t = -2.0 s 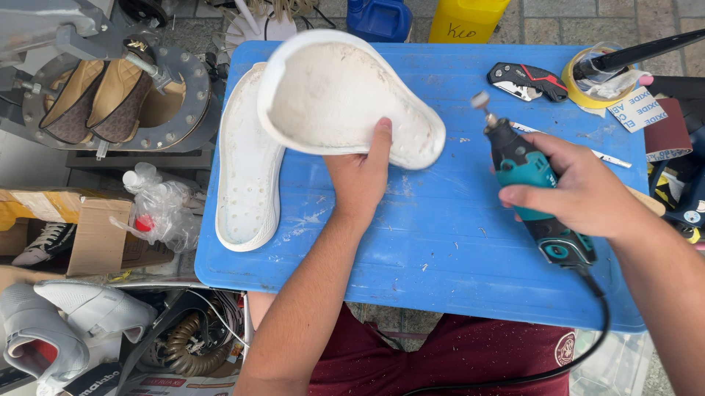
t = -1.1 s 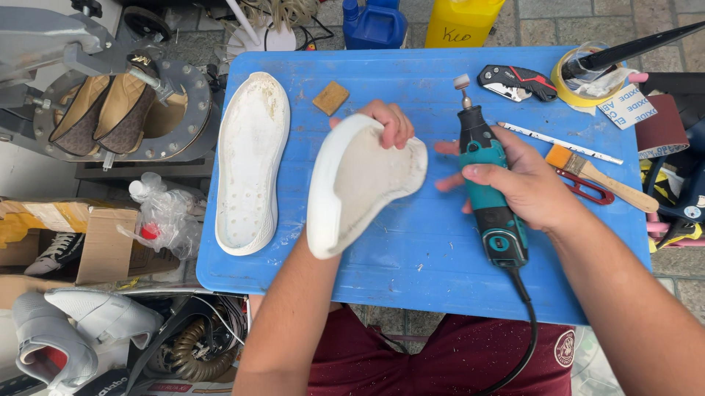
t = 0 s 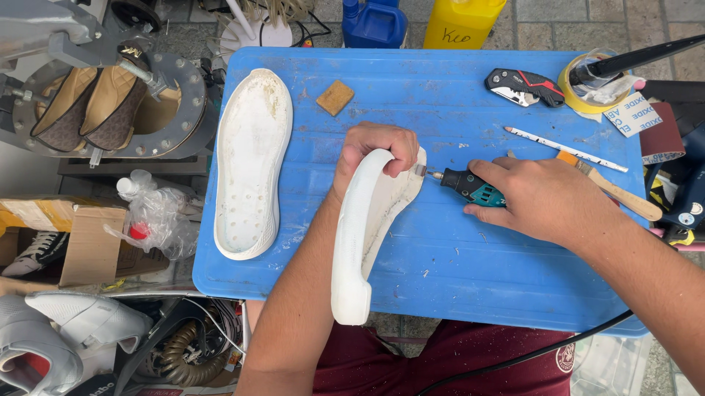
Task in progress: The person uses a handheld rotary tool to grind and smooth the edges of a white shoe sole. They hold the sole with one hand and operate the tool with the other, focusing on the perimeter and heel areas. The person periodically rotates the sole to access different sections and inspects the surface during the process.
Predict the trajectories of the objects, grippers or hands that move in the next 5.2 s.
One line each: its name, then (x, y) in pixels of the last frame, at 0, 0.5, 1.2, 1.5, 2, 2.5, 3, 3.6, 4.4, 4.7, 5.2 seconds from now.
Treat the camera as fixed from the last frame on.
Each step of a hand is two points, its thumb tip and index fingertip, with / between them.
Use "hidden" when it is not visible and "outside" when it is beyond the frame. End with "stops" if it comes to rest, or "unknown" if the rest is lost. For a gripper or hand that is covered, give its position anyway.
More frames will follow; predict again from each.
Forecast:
left hand: (368, 155)/(388, 174) (341, 150)/(390, 174) (345, 156)/(392, 176) (346, 159)/(391, 176) (342, 149)/(387, 172) (338, 150)/(389, 172) (337, 149)/(387, 172) (339, 149)/(389, 172) (340, 146)/(390, 170) (353, 159)/(395, 174) (354, 158)/(394, 173)

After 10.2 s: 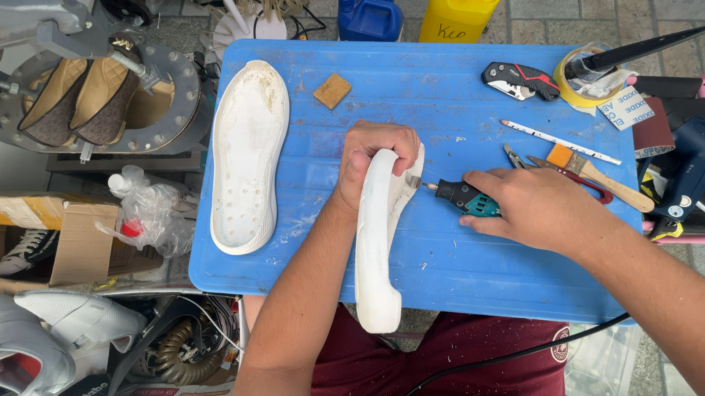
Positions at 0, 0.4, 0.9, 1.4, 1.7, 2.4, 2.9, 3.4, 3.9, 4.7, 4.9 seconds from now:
teal and black corded rotary tool: (496, 207) (507, 193) (499, 203) (495, 208) (496, 206) (495, 206) (497, 206) (497, 208) (495, 213) (493, 212) (495, 205)
left hand: (353, 160)/(394, 173) (354, 164)/(393, 175) (348, 159)/(392, 172) (361, 170)/(396, 175) stops
right hand: (465, 227)/(463, 180) (475, 209)/(482, 161) (470, 222)/(472, 174) (467, 227)/(466, 181) (468, 225)/(468, 179) (466, 226)/(466, 178) (467, 226)/(468, 176) (467, 227)/(468, 178) (461, 231)/(463, 181) (466, 232)/(462, 181) (467, 225)/(467, 177)

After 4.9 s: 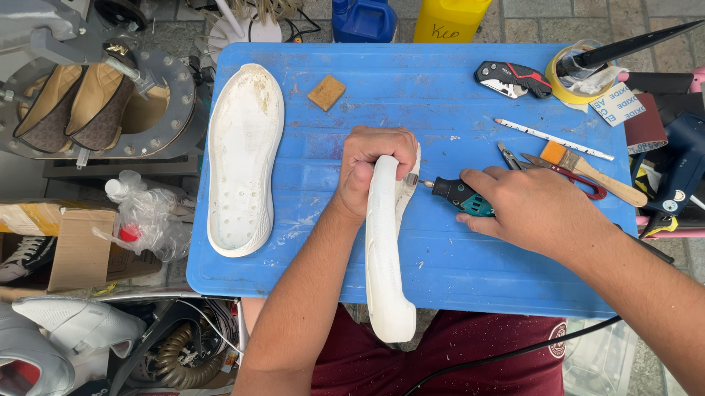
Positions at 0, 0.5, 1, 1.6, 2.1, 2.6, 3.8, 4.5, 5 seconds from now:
white shoe sole: (384, 231) (388, 233) (386, 231) (386, 231) (381, 228) (387, 235) (346, 199) (421, 109) (423, 126)
teal and black corded rotary tool: (491, 206) (493, 214) (492, 211) (492, 211) (491, 215) (490, 216) (540, 220) (506, 184) (506, 177)
left hand: (358, 173)/(394, 177) (362, 171)/(396, 178) (358, 173)/(394, 177) (358, 174)/(394, 178) (352, 169)/(391, 176) (362, 177)/(395, 181) (316, 128)/(371, 170) (391, 118)/(435, 114) (409, 145)/(394, 99)
right hand: (464, 225)/(464, 178) (462, 234)/(463, 183) (464, 231)/(462, 181) (465, 231)/(464, 183) (459, 235)/(462, 183) (462, 235)/(462, 187) (522, 223)/(498, 188) (516, 154)/(480, 141) (520, 143)/(490, 130)

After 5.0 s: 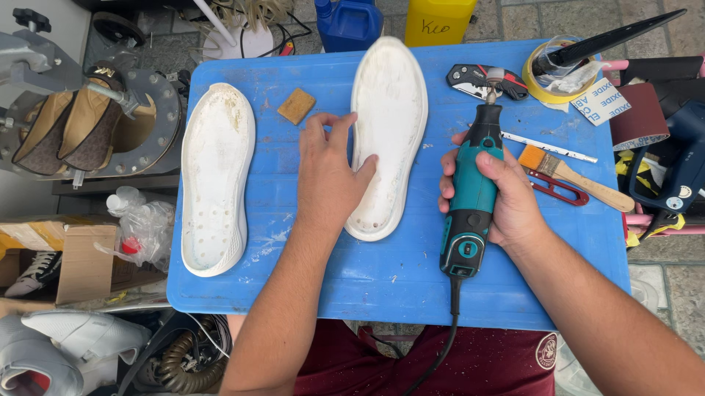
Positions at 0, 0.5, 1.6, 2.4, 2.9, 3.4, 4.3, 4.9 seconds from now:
white shoe sole: (387, 137) (383, 142) (331, 93) (320, 74) (299, 113) (316, 128) (329, 161) (337, 163)
teal and black corded rotary tool: (474, 189) (476, 191) (426, 189) (430, 199) stops
left hand: (374, 157)/(354, 111) (472, 277)/(447, 228) (323, 147)/(303, 124) (367, 164)/(353, 157) (423, 184)/(424, 171) (360, 175)/(351, 174) (383, 188)/(375, 188) (354, 205)/(347, 208)
right hand: (482, 155)/(458, 138) (490, 156)/(464, 137) (408, 186)/(406, 155) (447, 166)/(435, 118) (439, 173)/(427, 134) (442, 173)/(439, 127) (409, 187)/(419, 146) (429, 160)/(437, 131)

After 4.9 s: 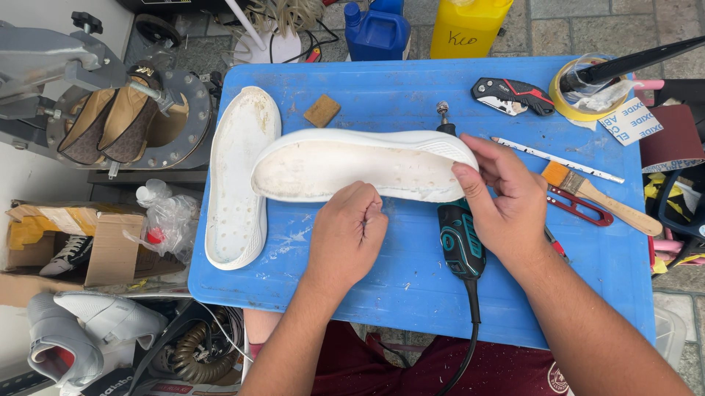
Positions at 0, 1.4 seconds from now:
white shoe sole: (363, 167) (333, 166)
left hand: (379, 209)/(371, 212) (328, 246)/(346, 227)
right hand: (456, 168)/(466, 138) (518, 249)/(525, 214)

